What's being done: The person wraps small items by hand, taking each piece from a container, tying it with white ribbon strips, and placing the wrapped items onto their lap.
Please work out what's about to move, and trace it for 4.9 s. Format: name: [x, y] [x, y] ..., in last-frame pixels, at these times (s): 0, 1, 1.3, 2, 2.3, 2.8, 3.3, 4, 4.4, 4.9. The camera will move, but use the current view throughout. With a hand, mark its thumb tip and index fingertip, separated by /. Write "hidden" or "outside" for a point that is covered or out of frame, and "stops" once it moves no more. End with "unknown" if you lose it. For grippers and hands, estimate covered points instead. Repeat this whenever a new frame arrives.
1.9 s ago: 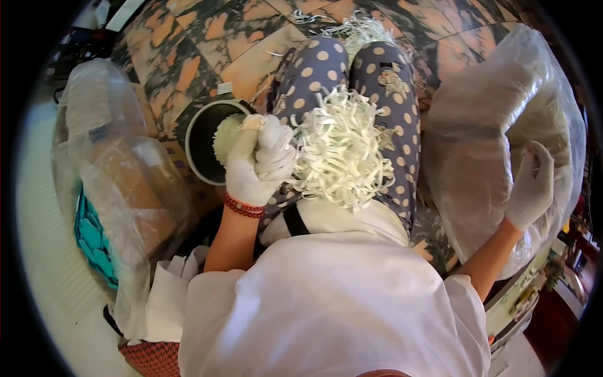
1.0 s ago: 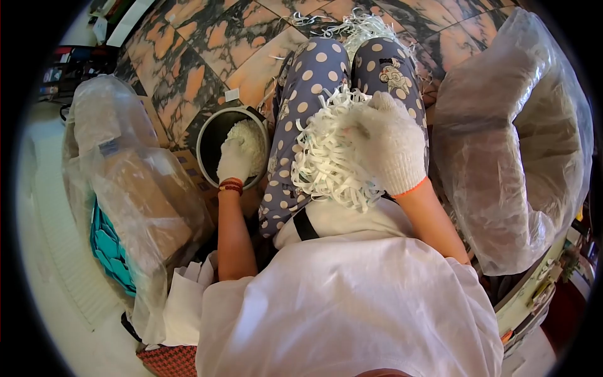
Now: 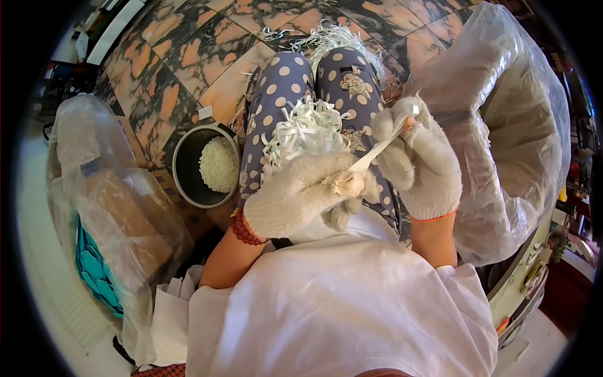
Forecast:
white ribbon strip: [377, 151] [373, 174] [408, 183] [395, 181] [475, 167] [509, 141] hidden hidden hidden hidden
white ribbon strip: hidden hidden hidden hidden hidden hidden hidden [383, 174] [396, 156] [365, 191]
left hand: [352, 180]/[363, 194] [354, 201]/[351, 217] [336, 231]/[327, 241] [330, 153]/[358, 169] [331, 156]/[356, 171] [325, 170]/[340, 176] [331, 140]/[326, 140] [365, 179]/[371, 167] [350, 171]/[344, 195] [350, 193]/[340, 202]
right hand: [418, 121]/[405, 117] [424, 126]/[414, 155] [501, 99]/[497, 94] [525, 113]/[508, 164] unknown

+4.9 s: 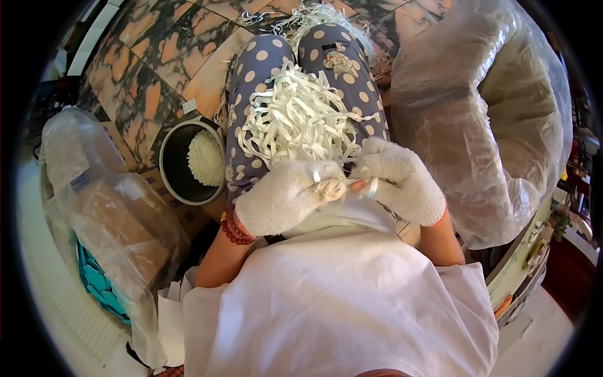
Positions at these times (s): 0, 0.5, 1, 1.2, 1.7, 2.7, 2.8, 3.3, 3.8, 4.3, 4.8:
white ribbon strip: [356, 182] [513, 144] hidden hidden hidden hidden hidden hidden hidden hidden hidden
white ribbon strip: hidden hidden [352, 151] [363, 154] [367, 179] [478, 155] [433, 164] hidden hidden hidden hidden
white ribbon strip: hidden hidden hidden hidden hidden hidden hidden [363, 162] [365, 144] [412, 159] hidden
left hand: [339, 185]/[329, 196] [302, 198]/[294, 213] [306, 171]/[318, 181] [332, 161]/[338, 148] [341, 198]/[324, 205] [302, 146]/[316, 162] [307, 144]/[326, 145] [313, 124]/[335, 130] [353, 160]/[345, 145] [330, 197]/[319, 205] [284, 190]/[281, 200]
right hand: [355, 190]/[354, 179] [565, 165]/[562, 168] [368, 155]/[355, 143] [373, 153]/[366, 144] [388, 172]/[387, 152] [539, 139]/[532, 129] [459, 134]/[457, 120] [350, 173]/[346, 165] [359, 154]/[354, 144] [483, 114]/[482, 84] unknown

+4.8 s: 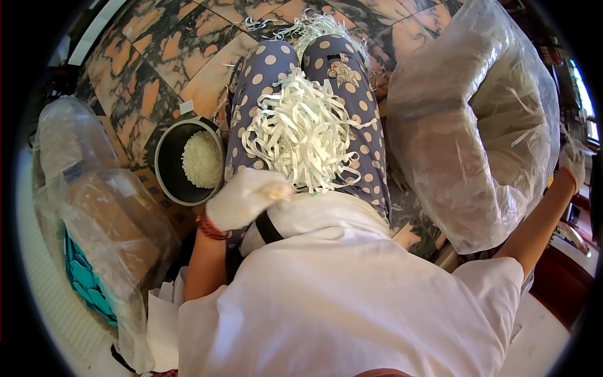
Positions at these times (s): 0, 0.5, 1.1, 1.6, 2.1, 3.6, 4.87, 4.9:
white ribbon strip: hidden hidden [337, 121] [369, 153] [514, 127] [412, 161] [514, 114] [515, 114]
left hand: [289, 188]/[283, 199] [194, 149]/[191, 146] [208, 138]/[204, 136] [357, 166]/[361, 144] [305, 197]/[301, 202] [350, 192]/[351, 187] [271, 141]/[282, 158] [271, 139]/[282, 160]
right hand: [578, 140]/[576, 137] [504, 132]/[504, 117] [344, 124]/[344, 112] [370, 155]/[368, 146] [507, 121]/[516, 109] [482, 122]/[475, 119] [539, 120]/[534, 114] [538, 121]/[534, 115]

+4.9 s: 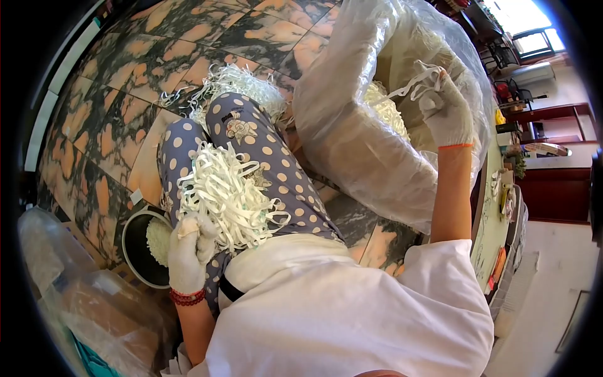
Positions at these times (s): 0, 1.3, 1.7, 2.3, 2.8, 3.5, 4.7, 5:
white ribbon strip: [416, 83] [405, 89] hidden hidden hidden hidden hidden hidden
white ribbon strip: hidden hidden hidden hidden [263, 196] [293, 174] [370, 181] [343, 165]
left hand: [193, 218]/[208, 232] [172, 217]/[181, 208] [146, 232]/[147, 228] [155, 223]/[145, 217] [269, 213]/[249, 152] [254, 225]/[271, 224] [246, 270]/[241, 277] [243, 242]/[255, 250]
right hand: [443, 75]/[437, 72] [418, 93]/[422, 79] [360, 114]/[359, 104] [252, 167]/[237, 160] [261, 193]/[253, 185] [328, 117]/[316, 122] [465, 89]/[468, 111] [420, 101]/[413, 107]

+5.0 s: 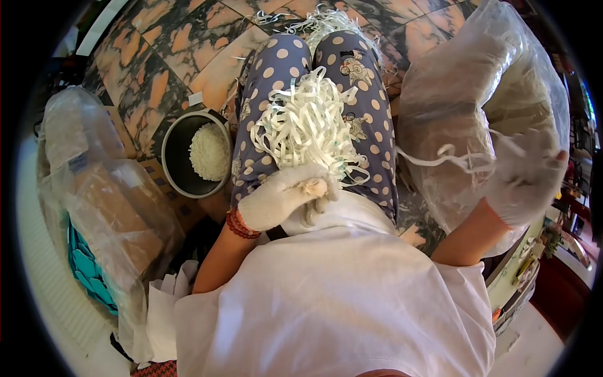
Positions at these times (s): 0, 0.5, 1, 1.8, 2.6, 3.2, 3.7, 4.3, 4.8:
white ribbon strip: hidden [357, 153] [399, 168] [513, 130] hidden hidden hidden hidden hidden
white ribbon strip: hidden hidden hidden hidden [361, 124] [436, 153] [364, 160] [382, 176] [447, 167]
left hand: [324, 184]/[331, 198] [323, 167]/[323, 151] [343, 182]/[332, 191] [301, 162]/[312, 167] [348, 155]/[347, 122] [377, 188]/[363, 198] [358, 167]/[358, 179] [359, 190]/[349, 205] [321, 213]/[310, 222]
right hand: [542, 145]/[535, 146] [361, 155]/[354, 149] [449, 121]/[436, 139] [529, 140]/[533, 124] [372, 127]/[370, 119] [446, 138]/[424, 141] [372, 168]/[372, 155] [440, 113]/[433, 129] [559, 118]/[556, 123]

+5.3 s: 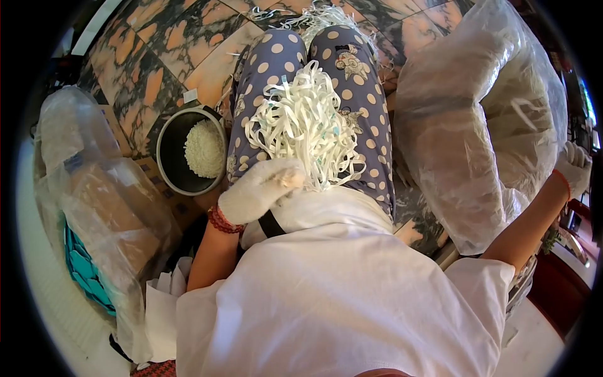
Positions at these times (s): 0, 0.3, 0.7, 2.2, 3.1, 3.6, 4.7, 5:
white ribbon strip: hidden hidden hidden [378, 150] [405, 129] [352, 133] [343, 139] [375, 156]
left hand: [299, 173]/[297, 188] [200, 127]/[212, 122] [203, 138]/[191, 134] [343, 170]/[358, 166] [369, 165]/[368, 139] [365, 148]/[368, 133] [327, 133]/[324, 120] [334, 151]/[335, 148]
right hand: [584, 153]/[582, 162] [517, 126]/[520, 121] [365, 141]/[358, 130] [419, 134]/[392, 126] [409, 120]/[382, 145] [350, 172]/[344, 165] [380, 155]/[373, 146] [467, 143]/[449, 150]

